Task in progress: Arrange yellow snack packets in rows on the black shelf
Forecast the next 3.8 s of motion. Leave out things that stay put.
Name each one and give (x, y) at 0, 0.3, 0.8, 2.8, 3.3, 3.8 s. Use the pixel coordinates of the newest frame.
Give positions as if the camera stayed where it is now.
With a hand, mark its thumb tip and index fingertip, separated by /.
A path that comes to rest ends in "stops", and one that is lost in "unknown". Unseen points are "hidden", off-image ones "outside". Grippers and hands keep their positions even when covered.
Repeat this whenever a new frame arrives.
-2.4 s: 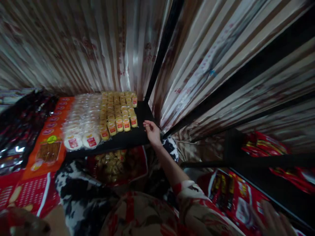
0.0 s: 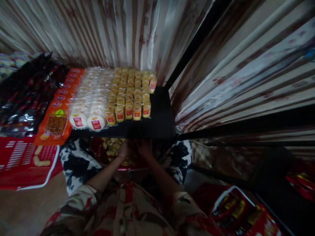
yellow snack packet with red label: hidden hidden (152, 142) (154, 87) stops
right hand: (139, 142)/(136, 139) (139, 150)/(139, 141) (151, 150)/(152, 142) (154, 93)/(156, 87) unknown

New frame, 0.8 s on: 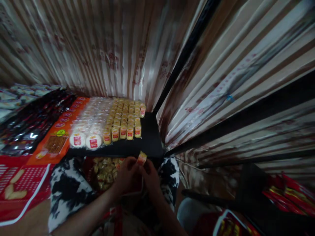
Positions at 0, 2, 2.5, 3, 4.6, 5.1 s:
yellow snack packet with red label: (142, 159) (143, 113) stops
right hand: (141, 166)/(142, 159) (144, 117)/(145, 113) unknown

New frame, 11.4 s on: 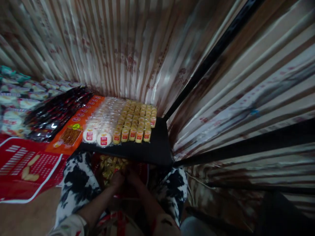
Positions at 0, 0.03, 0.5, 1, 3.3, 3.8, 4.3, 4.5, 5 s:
yellow snack packet with red label: hidden hidden hidden (127, 168) hidden (153, 125) stops
left hand: (122, 177)/(124, 174) (122, 177)/(124, 174) (124, 178)/(129, 173) (129, 172)/(127, 166) unknown
right hand: (126, 173)/(122, 171) (126, 173)/(122, 171) (126, 175)/(122, 173) (133, 175)/(129, 173) unknown

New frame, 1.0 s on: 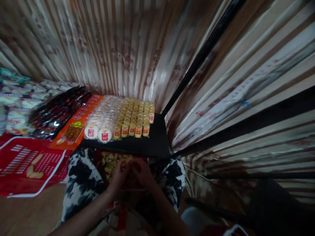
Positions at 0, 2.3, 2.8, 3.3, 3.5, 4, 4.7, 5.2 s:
yellow snack packet with red label: (128, 161) hidden (151, 121) stops

